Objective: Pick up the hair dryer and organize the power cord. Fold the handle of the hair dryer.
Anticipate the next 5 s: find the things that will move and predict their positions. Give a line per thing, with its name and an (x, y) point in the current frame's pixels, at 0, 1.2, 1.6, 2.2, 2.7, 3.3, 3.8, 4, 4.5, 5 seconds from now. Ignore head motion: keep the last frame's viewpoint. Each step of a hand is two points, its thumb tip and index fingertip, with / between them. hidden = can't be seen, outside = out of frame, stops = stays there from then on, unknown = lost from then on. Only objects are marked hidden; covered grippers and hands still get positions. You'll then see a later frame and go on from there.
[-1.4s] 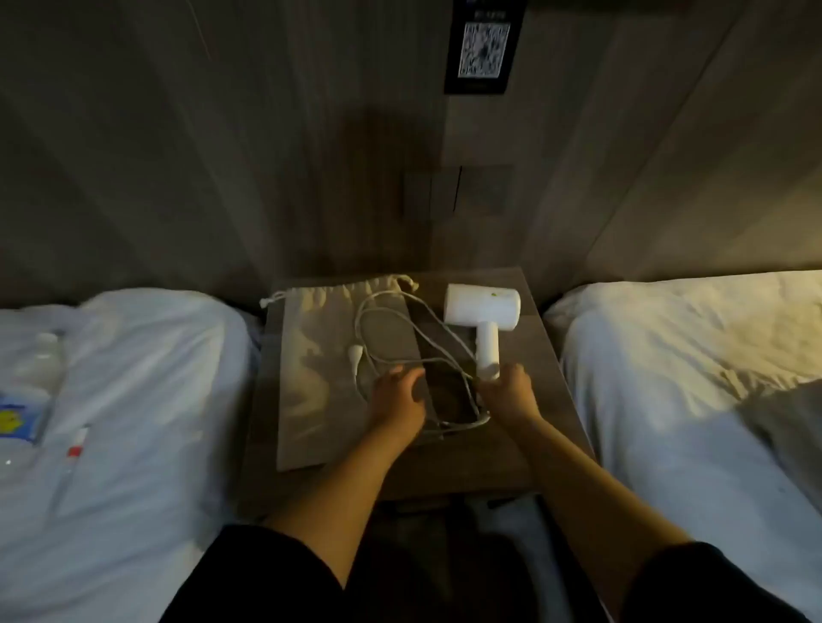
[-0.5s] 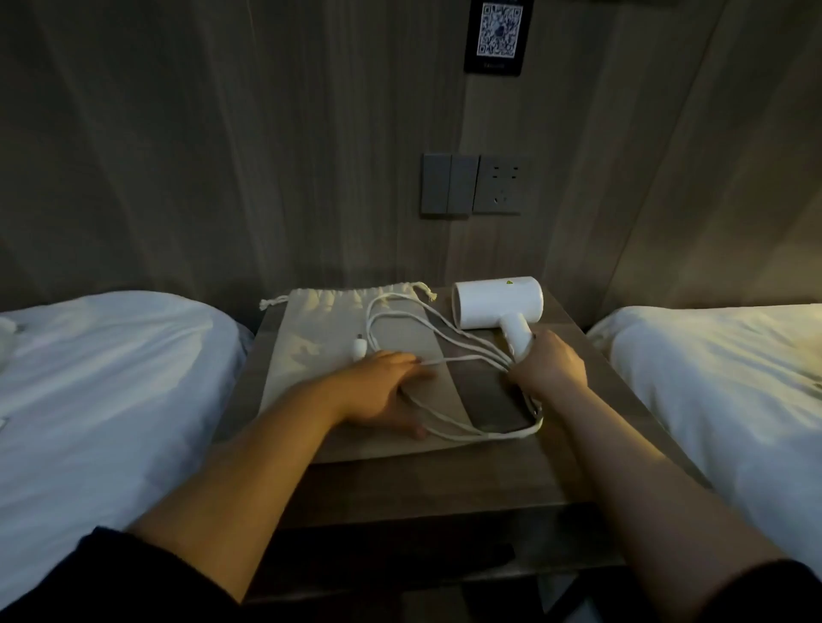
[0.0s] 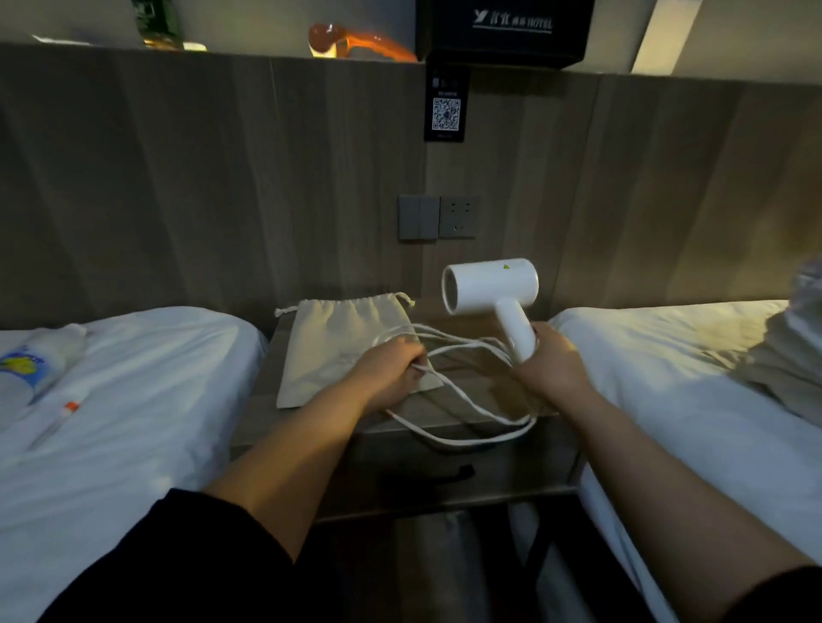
white hair dryer with power cord: (496, 295) (517, 435) (451, 507) (420, 537) (387, 492) (371, 475) (426, 535) (427, 533) (433, 528) (430, 517)
left hand: (426, 366)/(425, 369) (422, 569)/(454, 583) (404, 490)/(444, 523) (406, 517)/(411, 529) (364, 481)/(375, 484) (358, 479)/(345, 459) (423, 548)/(412, 481) (422, 560)/(411, 474) (436, 552)/(407, 467) (433, 513)/(395, 469)
right hand: (507, 365)/(522, 331) (540, 568)/(529, 507) (540, 622)/(496, 538) (577, 503)/(528, 535) (578, 571)/(547, 502) (612, 507)/(598, 475) (559, 500)/(529, 536) (513, 551)/(530, 583) (517, 541)/(537, 570) (508, 529)/(513, 571)

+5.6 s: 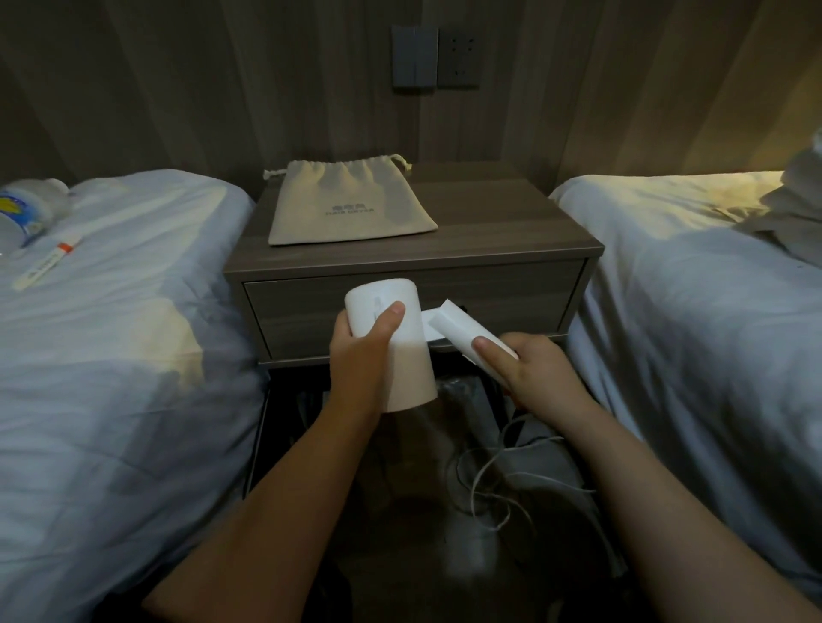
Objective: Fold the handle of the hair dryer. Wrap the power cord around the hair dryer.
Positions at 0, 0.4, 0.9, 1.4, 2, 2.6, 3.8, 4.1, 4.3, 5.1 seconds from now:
white hair dryer with power cord: (406, 340) (428, 346) (479, 405) (473, 382) (422, 275) (383, 267) (461, 418) (481, 430) (489, 387) (463, 315)
left hand: (394, 307)/(368, 300) (416, 321)/(384, 327) (448, 450)/(459, 369) (449, 427)/(451, 363) (402, 311)/(415, 294) (394, 295)/(378, 289) (415, 448)/(439, 391) (426, 460)/(460, 402) (435, 430)/(467, 378) (458, 352)/(396, 292)
right hand: (476, 336)/(493, 371) (476, 334)/(481, 369) (489, 373)/(522, 385) (534, 312)/(534, 310) (513, 311)/(497, 321) (486, 352)/(491, 372) (481, 372)/(494, 376) (511, 357)/(506, 354) (548, 349)/(507, 329) (499, 316)/(502, 336)

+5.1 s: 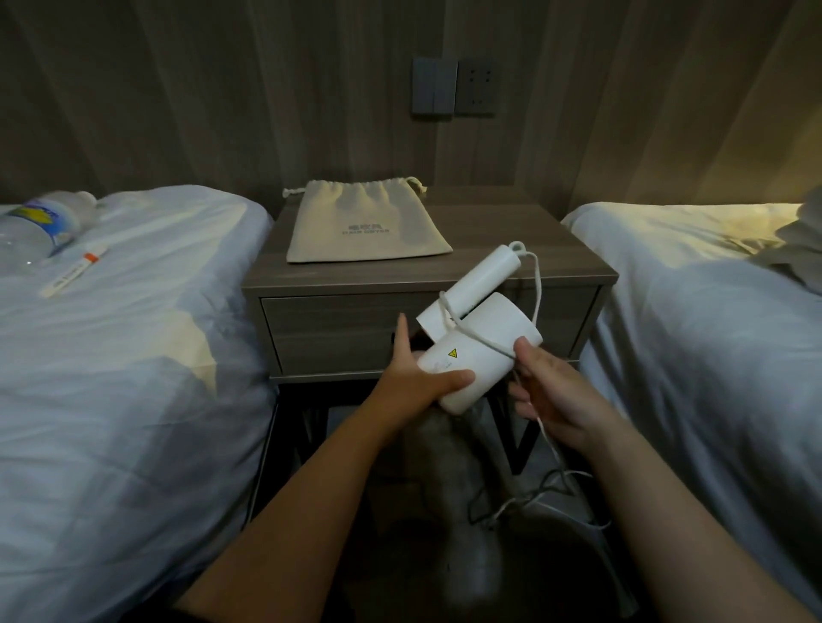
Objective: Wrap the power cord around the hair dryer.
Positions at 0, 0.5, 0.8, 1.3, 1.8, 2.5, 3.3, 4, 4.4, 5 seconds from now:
white hair dryer with power cord: (477, 339) (465, 342) (467, 337) (452, 326) (433, 326) (482, 402) (502, 425) (485, 432) (486, 398) (477, 352)
left hand: (470, 376)/(409, 313) (475, 393)/(425, 299) (475, 389)/(424, 298) (466, 372)/(409, 284) (442, 377)/(402, 285) (450, 437)/(484, 347) (470, 452)/(521, 381) (451, 471)/(487, 383) (460, 437)/(478, 353) (476, 386)/(445, 315)
right hand: (513, 342)/(515, 362) (488, 349)/(508, 312) (494, 342)/(495, 321) (491, 342)/(477, 344) (495, 400)/(496, 416) (509, 389)/(539, 384) (516, 357)/(551, 364) (554, 373)/(563, 374) (548, 373)/(540, 363) (522, 349)/(500, 368)

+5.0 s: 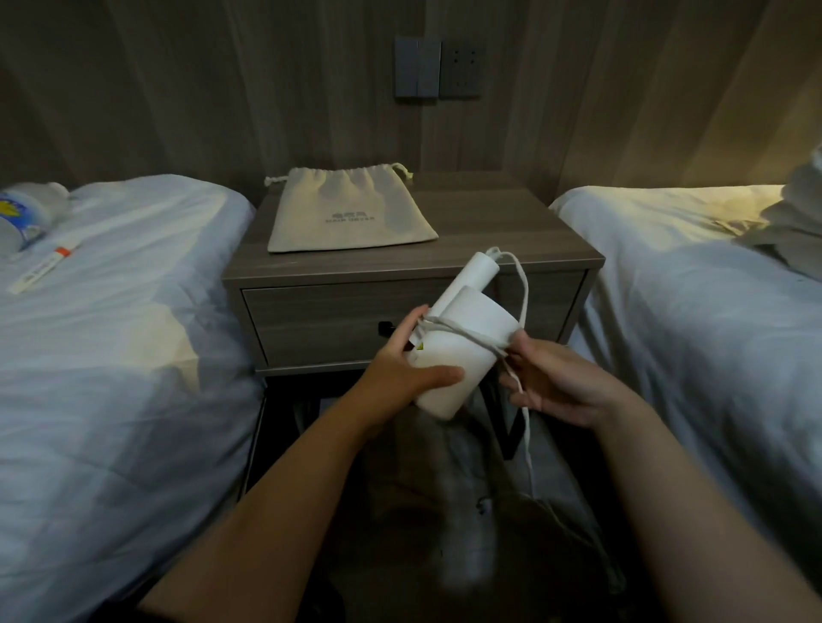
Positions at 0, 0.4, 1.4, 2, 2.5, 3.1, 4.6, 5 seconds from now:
white hair dryer with power cord: (462, 339) (461, 339) (449, 335) (442, 322) (414, 310) (429, 323) (482, 408) (492, 417)
left hand: (462, 373)/(430, 303) (464, 375)/(429, 298) (441, 337)/(410, 294) (465, 354)/(401, 277) (446, 352)/(378, 265) (450, 377)/(410, 283) (474, 455)/(495, 338) (482, 462)/(513, 351)
right hand: (507, 334)/(486, 354) (486, 339)/(477, 359) (483, 322)/(484, 360) (496, 340)/(511, 368) (477, 385)/(468, 395) (528, 421)/(490, 418) (506, 345)/(528, 345) (510, 344)/(513, 348)

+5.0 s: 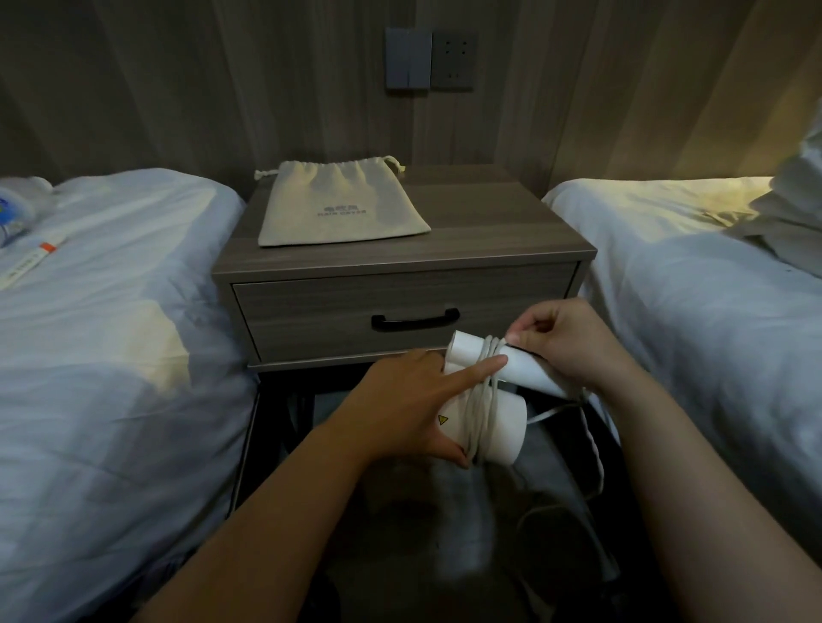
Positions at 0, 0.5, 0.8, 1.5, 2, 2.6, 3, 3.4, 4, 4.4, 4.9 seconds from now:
white hair dryer with power cord: (485, 409) (488, 416) (489, 409) (450, 327) (443, 328) (437, 318) (437, 317) (430, 313) (419, 304) (437, 341) (450, 375)
left hand: (476, 454)/(505, 342) (477, 458)/(497, 356) (483, 457)/(494, 346) (437, 327)/(415, 288) (436, 325)/(410, 283) (426, 314)/(405, 284) (459, 346)/(397, 270) (450, 345)/(388, 264) (442, 357)/(394, 264) (450, 393)/(431, 293) (449, 422)/(453, 315)
right hand: (503, 335)/(506, 340) (499, 338)/(519, 355) (537, 337)/(524, 346) (484, 357)/(466, 349) (479, 329)/(448, 341) (498, 320)/(483, 349) (484, 348)/(492, 369) (471, 356)/(479, 380) (508, 401)/(497, 411) (484, 358)/(464, 357) (469, 365)/(506, 380)

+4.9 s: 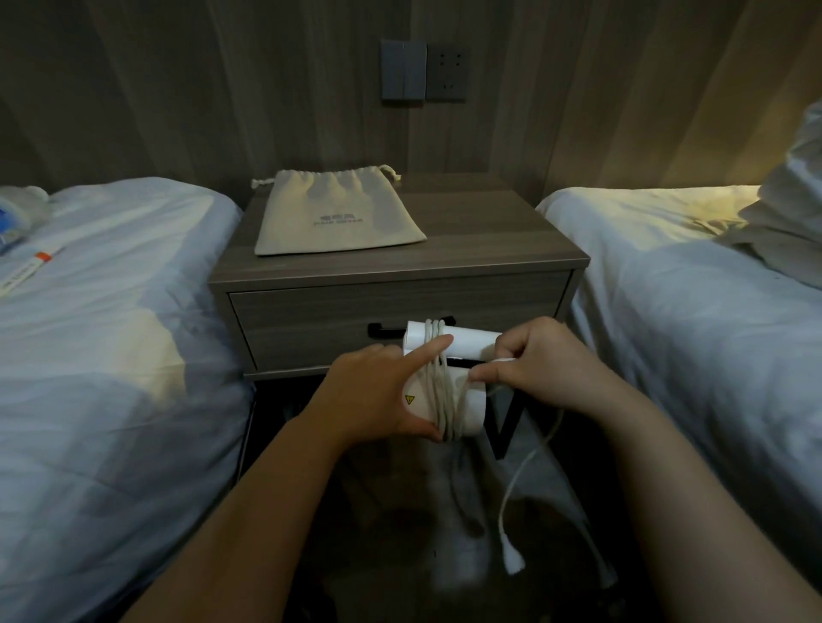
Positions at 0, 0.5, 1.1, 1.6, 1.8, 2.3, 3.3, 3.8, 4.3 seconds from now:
white hair dryer with power cord: (446, 383) (463, 400) (481, 422) (482, 416) (467, 408) (460, 357) (452, 336) (442, 346) (450, 337)
left hand: (446, 430)/(449, 324) (460, 444)/(474, 332) (467, 460)/(498, 366) (469, 456)/(494, 358) (460, 451)/(477, 349) (458, 383)/(430, 302) (419, 323)/(386, 288) (415, 328)/(378, 309) (467, 401)/(408, 282)
right hand: (465, 373)/(502, 388) (495, 352)/(522, 347) (492, 362)/(468, 340) (499, 350)/(500, 352) (516, 348)/(510, 355) (489, 348)/(478, 339) (482, 319)/(458, 324) (456, 344)/(439, 346) (465, 337)/(457, 350)

